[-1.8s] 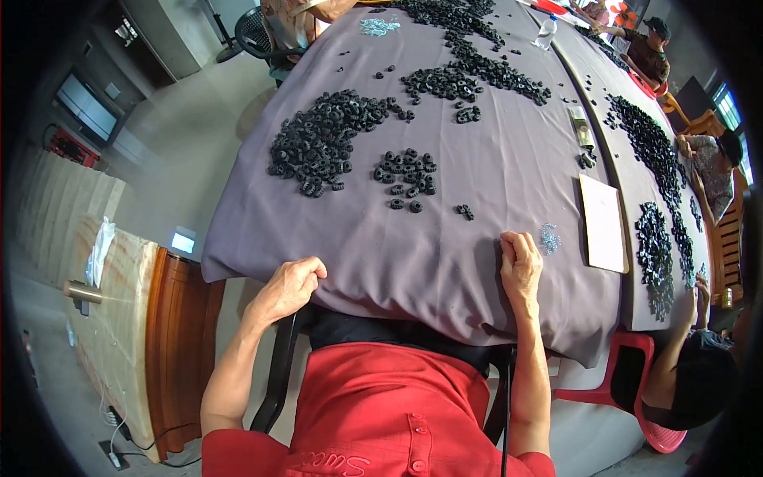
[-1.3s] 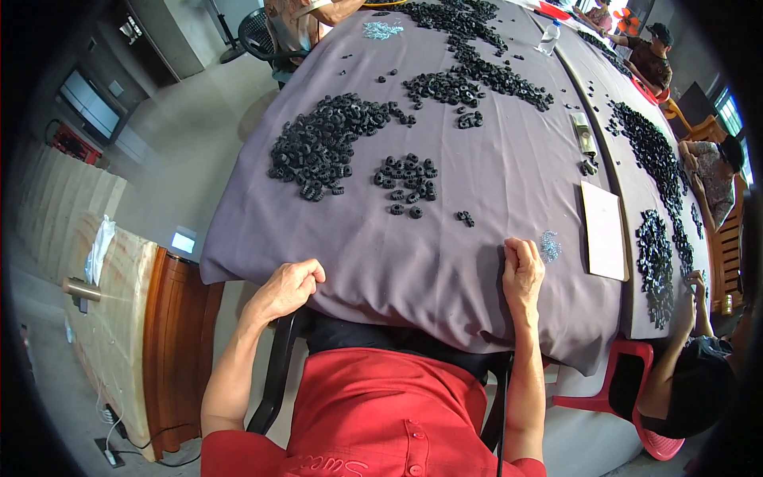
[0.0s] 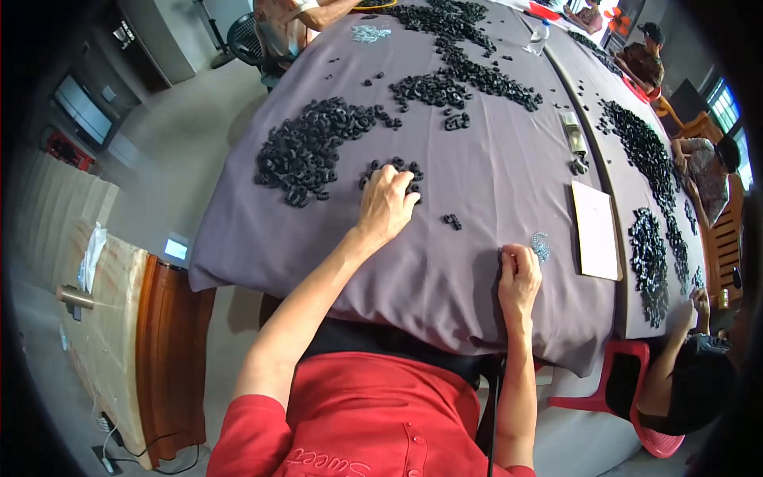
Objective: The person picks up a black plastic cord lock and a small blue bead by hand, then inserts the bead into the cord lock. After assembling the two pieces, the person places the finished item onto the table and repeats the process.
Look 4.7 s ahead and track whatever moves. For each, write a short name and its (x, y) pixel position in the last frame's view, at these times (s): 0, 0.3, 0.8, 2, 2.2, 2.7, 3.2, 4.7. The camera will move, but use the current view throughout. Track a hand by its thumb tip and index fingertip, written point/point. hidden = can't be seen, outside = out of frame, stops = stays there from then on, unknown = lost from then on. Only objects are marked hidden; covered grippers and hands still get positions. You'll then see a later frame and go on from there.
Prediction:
small pile of black cord lock bodies: (396, 172) (397, 180) (399, 173) (393, 213) (374, 199) (385, 202) (376, 197) (406, 209)
left hand: (413, 195)/(409, 184) (409, 207)/(408, 202) (419, 194)/(419, 191) (414, 193)/(410, 189) (435, 202)/(438, 193) (445, 213)/(452, 208) (427, 220)/(424, 217) (422, 231)/(419, 212)
right hand: (510, 256)/(511, 253) (509, 259)/(509, 256) (507, 259)/(507, 254) (507, 257)/(507, 253) (506, 257)/(506, 254) (508, 256)/(509, 251) (507, 256)/(507, 251) (485, 262)/(484, 256)

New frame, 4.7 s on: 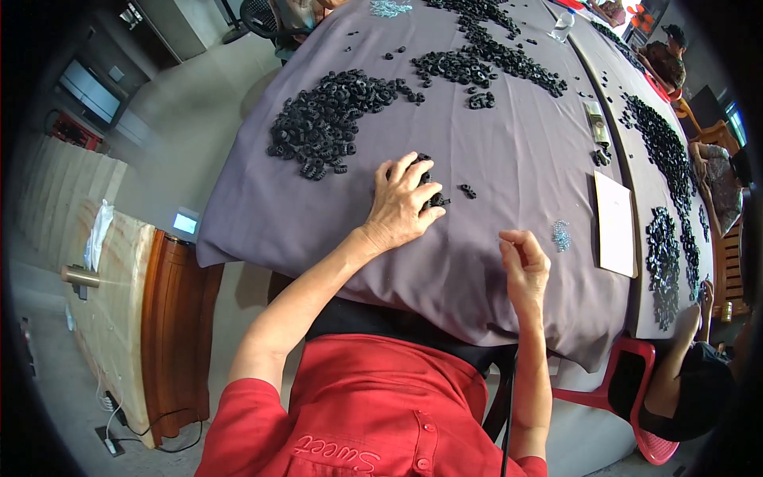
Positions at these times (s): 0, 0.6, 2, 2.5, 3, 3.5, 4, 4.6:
small pile of black cord lock bodies: (422, 185) (411, 170) (408, 183) stops
black cord lock body: hidden hidden (471, 239) (452, 240) (435, 229) (477, 235) stops
small black cord lock plunger: hidden (444, 205) (444, 205) (444, 205) (452, 210) (477, 243) stops
left hand: (438, 209)/(436, 189) (433, 197)/(439, 190) (464, 234)/(464, 230) (445, 234)/(447, 233) (425, 225)/(428, 218) (469, 227)/(469, 224) stops
right hand: (503, 245)/(502, 239) (495, 248)/(494, 241) (479, 255)/(484, 252) (454, 250)/(461, 244) (459, 209)/(459, 203) (479, 245)/(481, 242) stops

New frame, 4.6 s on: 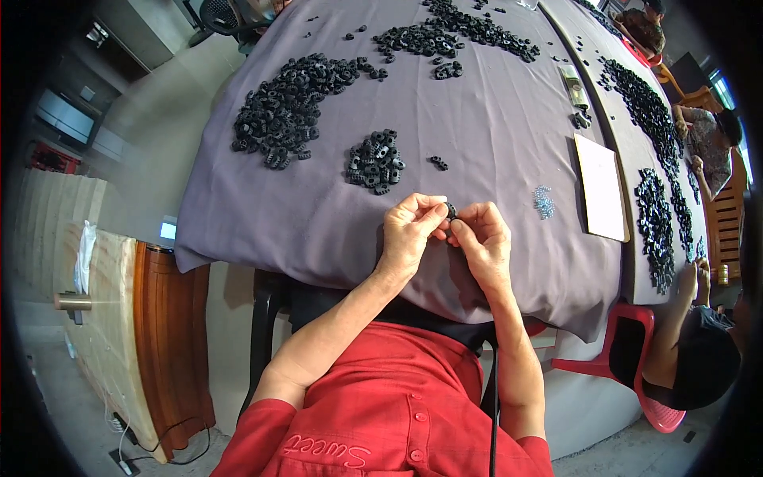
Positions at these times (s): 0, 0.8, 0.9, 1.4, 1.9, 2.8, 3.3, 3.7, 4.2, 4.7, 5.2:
black cord lock body: (449, 211) (448, 211) (444, 209) (448, 222) (452, 227) (442, 224) (404, 229) hidden hidden hidden hidden
left hand: (442, 205)/(443, 200) (443, 206)/(444, 199) (438, 203)/(438, 197) (443, 207)/(439, 195) (449, 214)/(454, 202) (439, 209)/(446, 211) (417, 196)/(426, 201) (377, 165)/(376, 160) (407, 170)/(404, 161) (440, 201)/(443, 197) (439, 193)/(438, 196)
right hand: (455, 221)/(460, 216) (450, 219)/(460, 219) (447, 222)/(456, 216) (436, 239)/(446, 208) (438, 240)/(448, 212) (559, 190)/(557, 184) (551, 187)/(554, 184) (463, 211)/(464, 206) (456, 214)/(458, 209) (456, 214)/(459, 209) (452, 220)/(456, 218)

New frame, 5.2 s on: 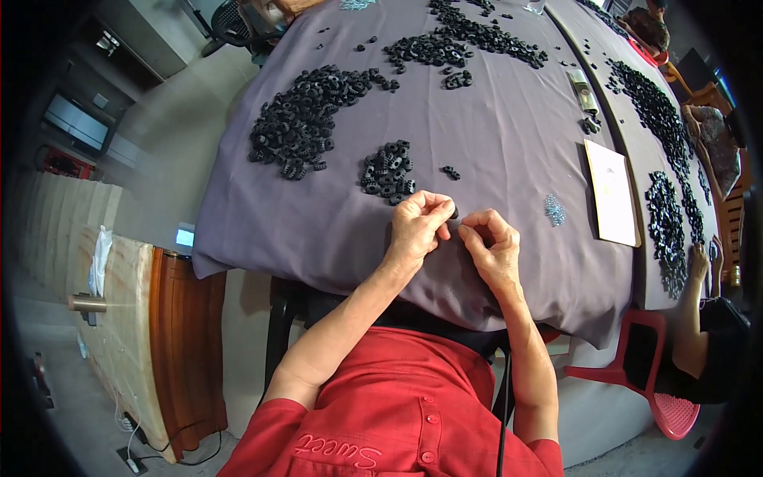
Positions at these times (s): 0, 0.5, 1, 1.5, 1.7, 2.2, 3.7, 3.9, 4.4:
black cord lock body: (453, 213) (455, 218) (456, 221) (461, 221) (444, 214) (449, 214) (471, 215) stops
small black cord lock plunger: (454, 175) (454, 175) (454, 175) (454, 175) (454, 175) hidden (472, 223) stops
left hand: (450, 202)/(449, 205) (452, 215)/(458, 206) (454, 214)/(459, 212) (460, 213)/(462, 214) (438, 198)/(442, 201) (442, 201)/(445, 201) (467, 208)/(468, 208) (467, 210)/(468, 208) (462, 212)/(463, 208)
right hand: (463, 228)/(468, 226) (470, 221)/(472, 219) (465, 228)/(468, 225) (457, 226)/(468, 224) (458, 205)/(464, 199) (473, 187)/(477, 182) (479, 222)/(483, 226) (477, 221)/(482, 225) (473, 228)/(476, 229)

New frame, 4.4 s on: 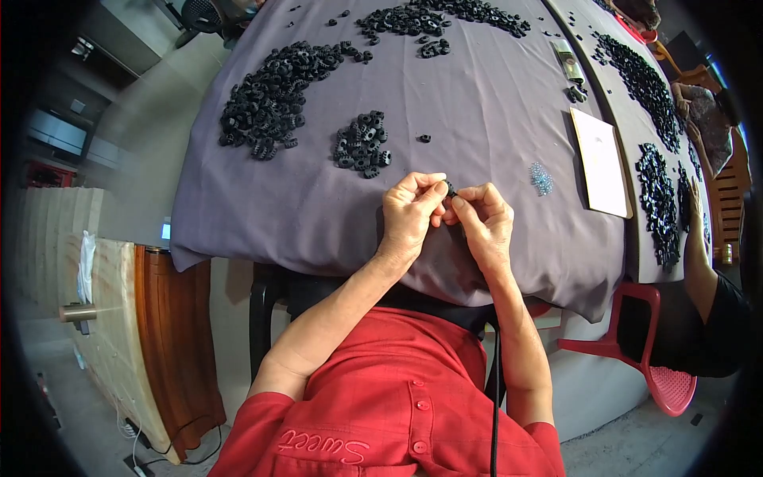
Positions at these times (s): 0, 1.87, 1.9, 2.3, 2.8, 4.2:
black cord lock body: (448, 188) (448, 205) (449, 203) (415, 218) (418, 219) hidden
left hand: (443, 183)/(445, 179) (442, 189)/(442, 180) (444, 189)/(446, 183) (430, 180)/(435, 190) (434, 184)/(437, 194) (517, 190)/(517, 185)
right hand: (456, 199)/(459, 201) (438, 218)/(451, 183) (443, 220)/(457, 180) (561, 187)/(560, 184) (541, 196)/(545, 194) (535, 193)/(536, 189)

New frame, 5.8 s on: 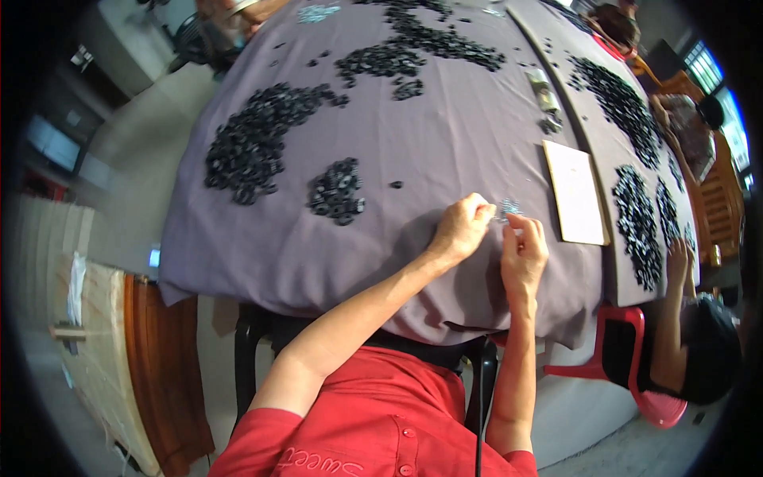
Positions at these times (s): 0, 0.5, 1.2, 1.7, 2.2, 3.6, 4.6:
black cord lock body: hidden hidden hidden (426, 228) (416, 226) (395, 209) (440, 219)
small black cord lock plunger: (396, 185) (396, 185) (396, 185) (396, 185) (396, 185) (396, 185) (447, 224)
tiny blue spring: (503, 222) (484, 222) (457, 223) (451, 226) (445, 228) hidden hidden
left hand: (491, 206)/(485, 216) (462, 205)/(463, 214) (369, 210)/(365, 201) (425, 233)/(423, 226) (418, 232)/(413, 226) (396, 216)/(406, 206) (435, 211)/(443, 209)
right hand: (510, 229)/(511, 217) (470, 221)/(468, 219) (462, 228)/(463, 222) (457, 231)/(459, 223) (452, 228)/(454, 223) (416, 193)/(412, 182) (452, 227)/(453, 223)

